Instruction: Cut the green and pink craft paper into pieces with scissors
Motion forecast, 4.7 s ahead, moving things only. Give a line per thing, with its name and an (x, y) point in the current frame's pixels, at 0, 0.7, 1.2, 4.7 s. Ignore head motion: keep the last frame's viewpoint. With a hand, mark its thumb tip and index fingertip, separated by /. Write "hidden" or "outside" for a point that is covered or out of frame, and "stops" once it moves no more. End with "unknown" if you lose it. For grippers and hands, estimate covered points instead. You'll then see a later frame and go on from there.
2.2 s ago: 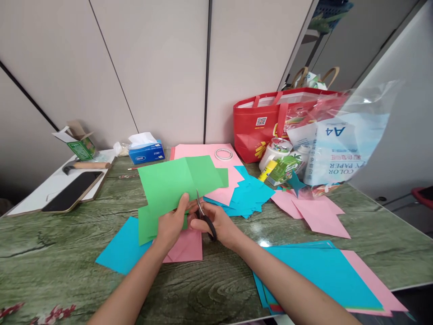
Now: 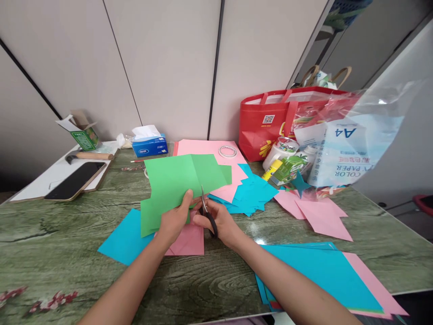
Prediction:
green paper sheet: (179, 178) (178, 177) (181, 181) (189, 185)

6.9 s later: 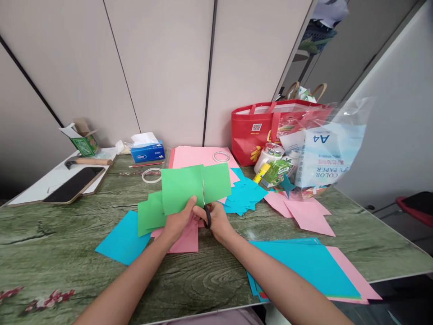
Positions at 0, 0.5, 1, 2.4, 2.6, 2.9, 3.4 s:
black-handled scissors: (206, 209) (206, 207) (203, 208) (222, 195) (219, 200) (209, 202) (199, 213)
green paper sheet: (189, 187) (190, 187) (187, 186) (192, 183) (192, 182) (166, 173) (168, 174)
left hand: (195, 199)/(189, 210) (195, 198)/(189, 210) (191, 195)/(185, 207) (201, 205)/(196, 193) unknown
right hand: (193, 209)/(193, 207) (192, 209)/(194, 211) (191, 211)/(192, 210) (213, 188)/(216, 189) (212, 190)/(215, 191) (200, 200)/(198, 199) (188, 221)/(188, 216)

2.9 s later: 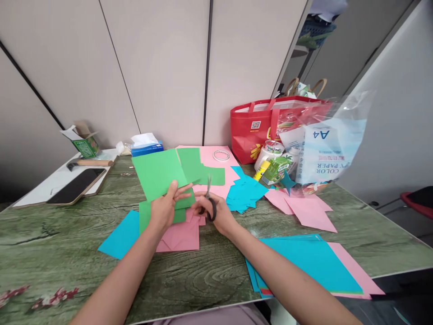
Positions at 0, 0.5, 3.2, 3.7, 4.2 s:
black-handled scissors: (208, 200) (199, 211) stops
green paper sheet: (166, 172) (167, 173) hidden hidden (177, 181)
right hand: (200, 198)/(197, 197) (187, 219)/(188, 215) (188, 216)/(189, 209) (187, 215)/(190, 213) (188, 214)/(192, 216)

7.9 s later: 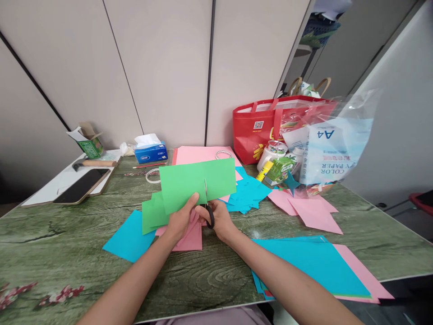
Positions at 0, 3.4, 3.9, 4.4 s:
black-handled scissors: (208, 208) (222, 194) stops
green paper sheet: hidden hidden (192, 180) (188, 198)
right hand: (194, 209)/(197, 209) (207, 195)/(211, 189) (211, 193)/(217, 186) (206, 196)/(210, 189)

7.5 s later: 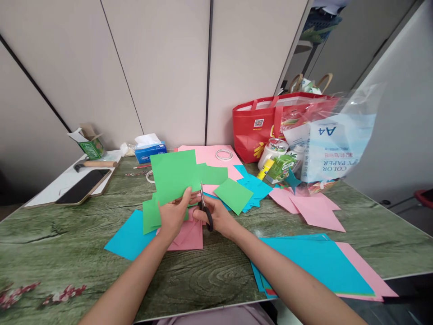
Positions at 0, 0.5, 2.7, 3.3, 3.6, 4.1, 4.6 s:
black-handled scissors: (204, 208) (205, 208) (208, 206) (208, 204) (207, 206) (212, 200) (205, 216)
green paper sheet: (175, 176) (177, 176) (181, 178) (181, 179) (181, 179) (182, 180) (196, 171)
left hand: (192, 189)/(195, 193) (192, 189)/(194, 193) (195, 194)/(194, 204) (195, 193)/(191, 209) (196, 193)/(193, 207) (196, 193)/(195, 203) (208, 183)/(202, 194)
right hand: (193, 213)/(188, 207) (193, 214)/(188, 208) (195, 215)/(197, 208) (194, 211)/(200, 211) (195, 210)/(200, 212) (199, 201)/(201, 205) (197, 214)/(192, 213)

